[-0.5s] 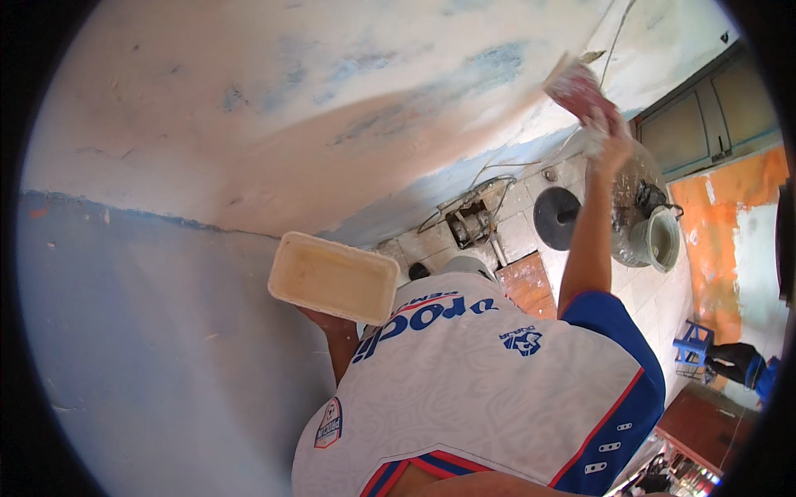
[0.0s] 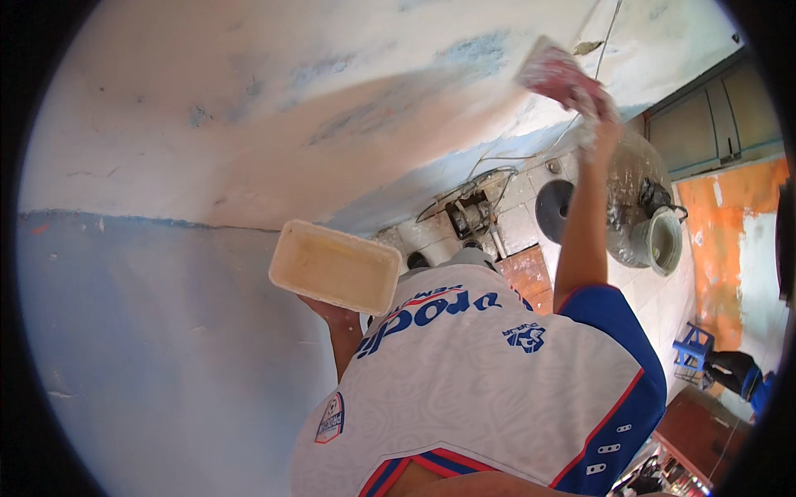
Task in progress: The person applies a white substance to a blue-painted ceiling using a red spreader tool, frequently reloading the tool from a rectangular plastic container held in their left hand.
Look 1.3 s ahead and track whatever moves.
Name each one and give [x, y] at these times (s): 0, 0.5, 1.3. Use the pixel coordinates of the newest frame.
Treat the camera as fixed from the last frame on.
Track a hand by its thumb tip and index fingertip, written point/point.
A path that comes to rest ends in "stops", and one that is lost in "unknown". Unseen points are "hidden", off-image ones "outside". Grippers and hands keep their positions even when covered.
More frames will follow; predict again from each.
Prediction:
red spreader tool: [557, 75] [543, 66] [526, 88]
right hand: [565, 91]/[567, 84] [554, 85]/[556, 79] [540, 85]/[537, 79]

